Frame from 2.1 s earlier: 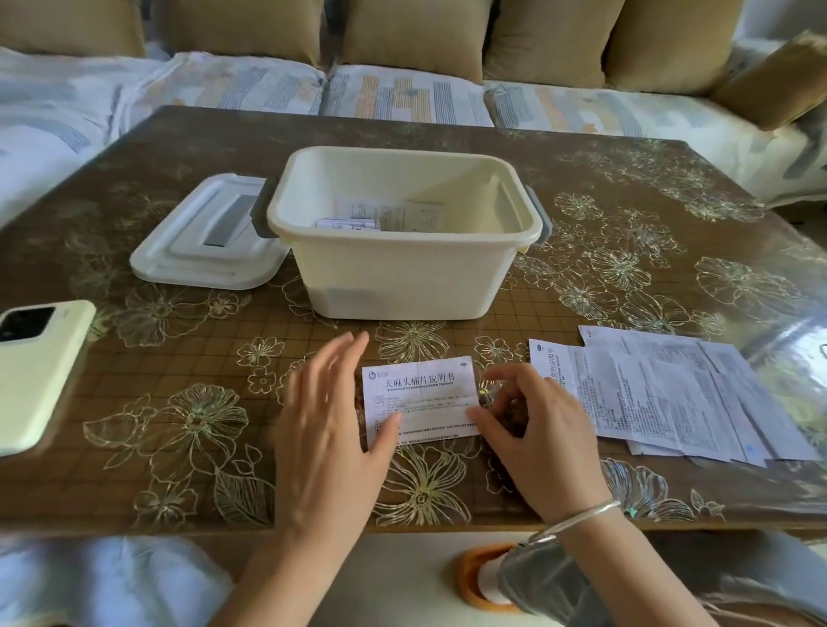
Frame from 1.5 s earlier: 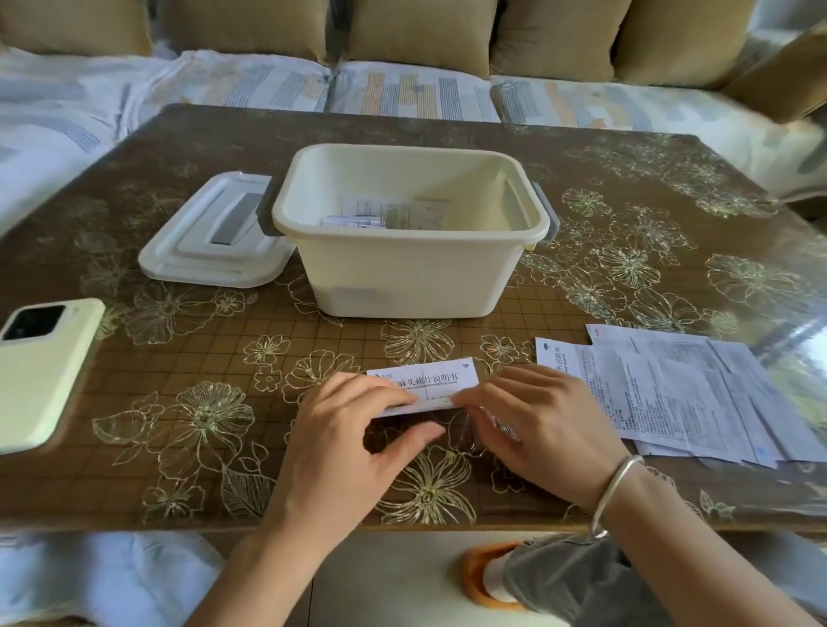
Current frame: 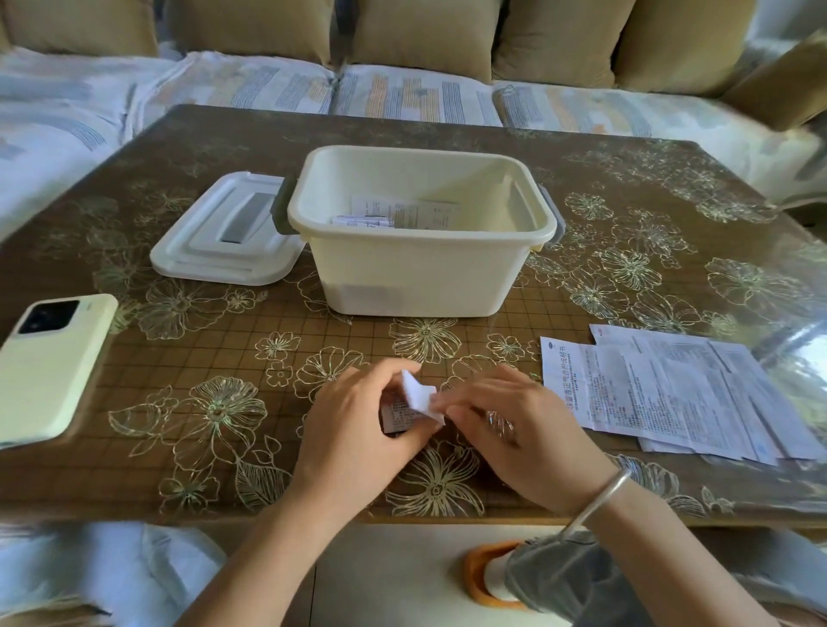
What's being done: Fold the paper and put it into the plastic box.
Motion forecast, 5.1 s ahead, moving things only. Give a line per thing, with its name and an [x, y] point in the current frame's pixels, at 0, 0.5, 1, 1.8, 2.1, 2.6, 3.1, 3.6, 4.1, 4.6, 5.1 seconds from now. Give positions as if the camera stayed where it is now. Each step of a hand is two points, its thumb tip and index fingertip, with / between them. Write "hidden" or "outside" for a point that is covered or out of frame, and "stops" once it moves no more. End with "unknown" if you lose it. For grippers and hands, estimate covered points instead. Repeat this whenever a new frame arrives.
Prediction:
white printed leaflet: [412, 402] [410, 408] [428, 221] [398, 216] [391, 216] [371, 212] hidden hidden hidden hidden hidden
white printed leaflet: [637, 397] [637, 397] [637, 397] [637, 397] [637, 397] [637, 397] [637, 397] [637, 397] [654, 393] [633, 373] [534, 298]
left hand: [446, 420]/[426, 371] [413, 411]/[410, 373] [417, 215]/[417, 192] [363, 216]/[372, 226] [359, 215]/[371, 226] [330, 124]/[373, 144] [402, 174]/[415, 171] [455, 279]/[446, 240] [455, 255]/[447, 204] [511, 330]/[500, 283] [453, 341]/[464, 302]
right hand: [447, 403]/[430, 403] [415, 406]/[412, 382] [438, 228]/[444, 218] [425, 198]/[420, 203] [400, 201]/[400, 206] [384, 204]/[386, 214] [413, 172]/[393, 177] [608, 338]/[594, 338] [578, 383]/[591, 336] [588, 323]/[588, 321] [552, 341]/[542, 321]

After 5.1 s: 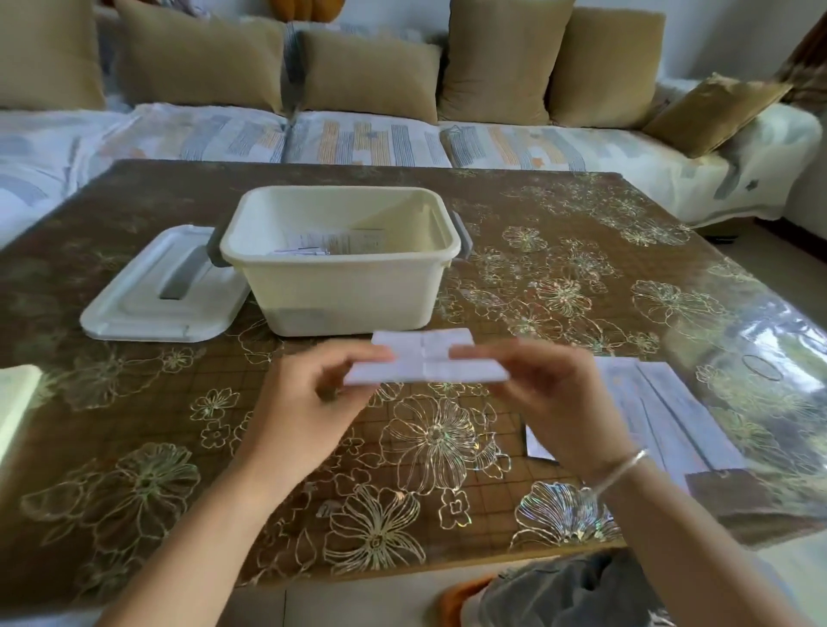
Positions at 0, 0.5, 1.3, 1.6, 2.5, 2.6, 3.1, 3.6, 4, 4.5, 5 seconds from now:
white printed leaflet: [424, 357] [408, 441] [400, 429] [398, 431] [407, 447] [408, 447] [408, 449] [402, 446] [394, 445] [376, 446] [382, 449]
left hand: [385, 387]/[393, 349] [370, 480]/[380, 460] [363, 459]/[359, 411] [360, 460]/[378, 438] [378, 441]/[369, 456] [384, 435]/[375, 438] [379, 455]/[377, 425] [401, 459]/[397, 431] [403, 462]/[394, 430] [348, 419]/[364, 400] [365, 447]/[372, 405]
right hand: [478, 380]/[464, 362] [465, 472]/[440, 453] [432, 448]/[445, 398] [419, 468]/[413, 440] [434, 449]/[427, 439] [428, 454]/[430, 438] [421, 446]/[423, 403] [394, 461]/[431, 416] [431, 418]/[412, 436] [402, 470]/[381, 464] [368, 454]/[369, 403]

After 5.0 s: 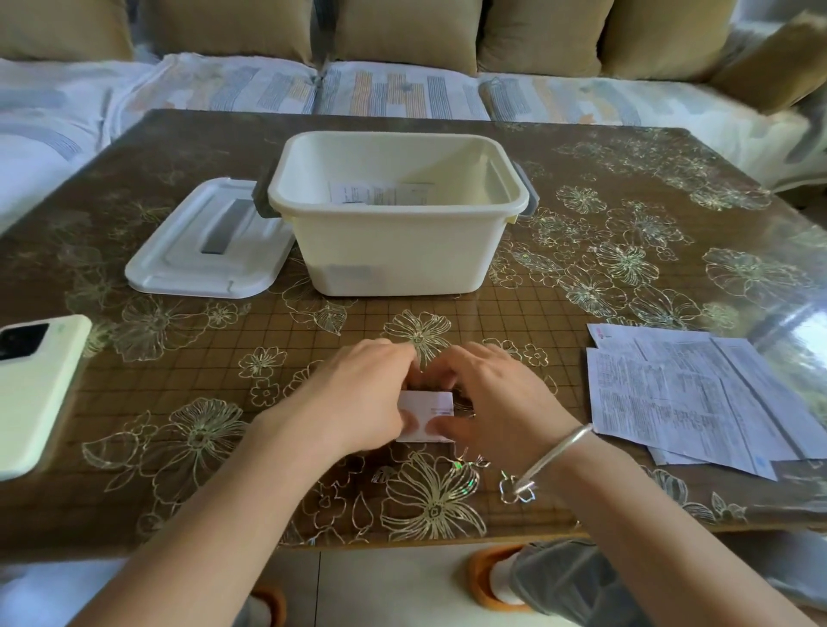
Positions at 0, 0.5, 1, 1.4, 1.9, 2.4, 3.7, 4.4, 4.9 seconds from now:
white printed leaflet: [425, 416] [420, 312] [399, 189] [383, 198] [369, 200] [344, 209] hidden hidden hidden
small printed leaflet with blue mark: [673, 410] [673, 410] hidden hidden hidden hidden [502, 403] [502, 385] [470, 372]
left hand: [418, 414]/[424, 370] [405, 304]/[417, 292] [330, 189]/[370, 179] [342, 197]/[369, 204] [336, 180]/[350, 191] [281, 163]/[324, 161] [472, 408]/[458, 372] [465, 373]/[425, 311] [441, 407]/[452, 392]
right hand: [420, 421]/[421, 368] [430, 307]/[433, 298] [414, 168]/[408, 168] [408, 173]/[401, 177] [383, 185]/[378, 194] [375, 202]/[346, 204] [509, 365]/[501, 339] [491, 340]/[506, 338] [523, 403]/[509, 388]

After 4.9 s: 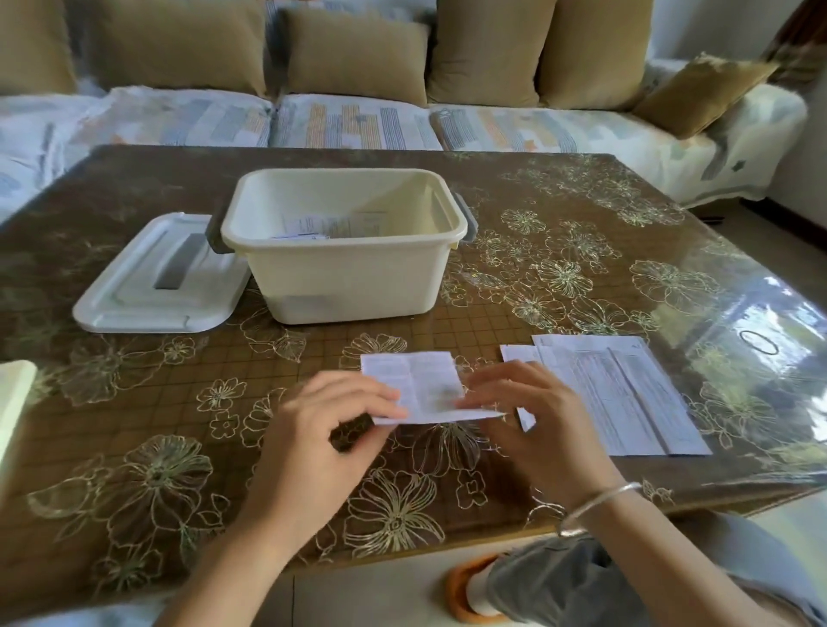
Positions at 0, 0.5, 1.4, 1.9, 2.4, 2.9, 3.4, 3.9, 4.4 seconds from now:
small printed leaflet with blue mark: [424, 388] [415, 413] [409, 405] [416, 426] [425, 424] [411, 426] [388, 420] [390, 425] [374, 356]
left hand: [396, 423]/[406, 408] [391, 429]/[384, 398] [415, 434]/[401, 418] [399, 429]/[386, 398] [396, 430]/[399, 419] [418, 436]/[413, 413] [395, 436]/[393, 391] [394, 427]/[387, 397] [372, 356]/[369, 345]
right hand: [474, 413]/[460, 400] [444, 416]/[468, 425] [444, 424]/[441, 423] [433, 422]/[437, 404] [422, 438]/[443, 387] [420, 392]/[441, 426] [412, 447]/[398, 438] [389, 432]/[395, 387] [379, 353]/[385, 345]

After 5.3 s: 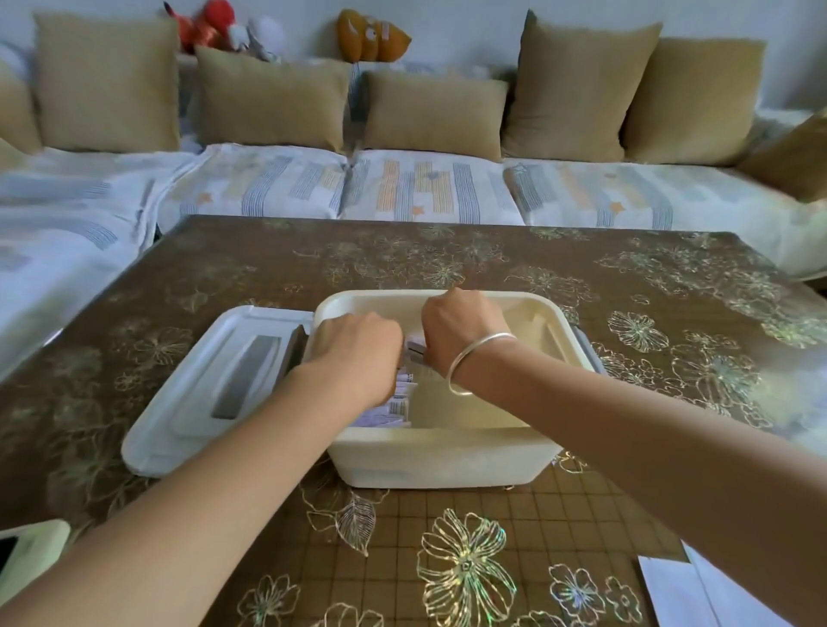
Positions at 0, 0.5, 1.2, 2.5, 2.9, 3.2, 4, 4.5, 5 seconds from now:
small printed leaflet with blue mark: [415, 352] [398, 373] hidden hidden hidden hidden hidden hidden hidden
large creased printed leaflet: [730, 597] [730, 597] [730, 597] [619, 621] [617, 602] [544, 533] [520, 592] [512, 597] [509, 594]
left hand: [376, 360]/[387, 363] [385, 364]/[371, 369] [487, 430]/[538, 440] outside outside/[518, 589] outside/[483, 553] outside outside outside
right hand: [429, 330]/[436, 324] [405, 349]/[401, 360] [617, 370]/[589, 360] outside/[599, 558] [606, 589]/[636, 590] outside/[694, 624] outside outside outside

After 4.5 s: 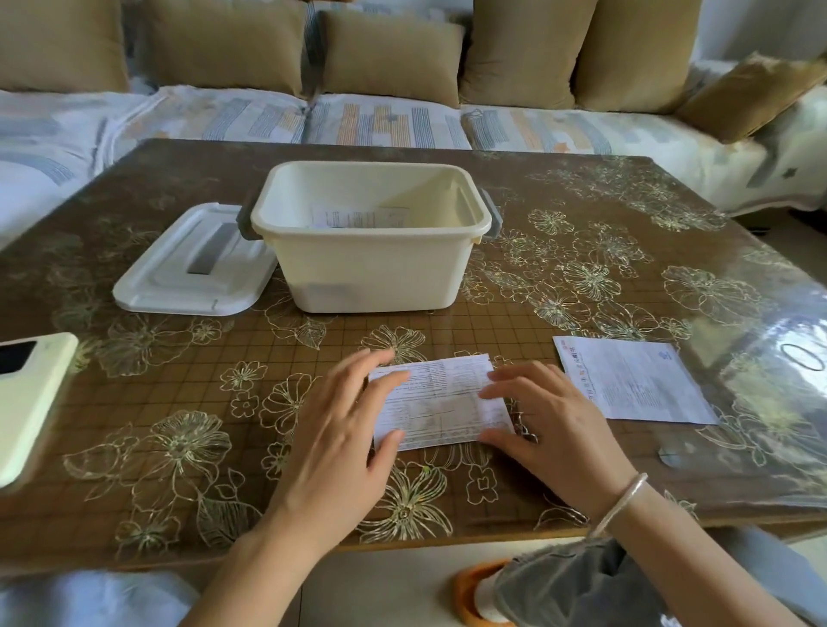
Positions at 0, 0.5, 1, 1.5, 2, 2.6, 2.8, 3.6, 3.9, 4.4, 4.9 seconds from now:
large creased printed leaflet: [437, 401] [435, 399] [439, 410] [436, 411] [439, 411] [405, 404] [406, 411] [404, 383] [424, 220] [369, 248] [358, 263]
left hand: [401, 435]/[403, 376] [438, 451]/[421, 406] [394, 413]/[393, 399] [397, 413]/[394, 378] [437, 420]/[435, 390] [426, 425]/[412, 376] [394, 402]/[399, 360] [402, 366]/[387, 348] [317, 169]/[338, 173] [330, 218]/[332, 229] [335, 213]/[329, 212]
right hand: [478, 434]/[480, 395] [490, 425]/[472, 408] [484, 410]/[481, 386] [464, 411]/[469, 372] [443, 400]/[489, 400] [434, 413]/[415, 414] [428, 418]/[419, 424] [397, 360]/[398, 345] [425, 190]/[422, 178] [377, 194]/[381, 199] [358, 202]/[357, 215]

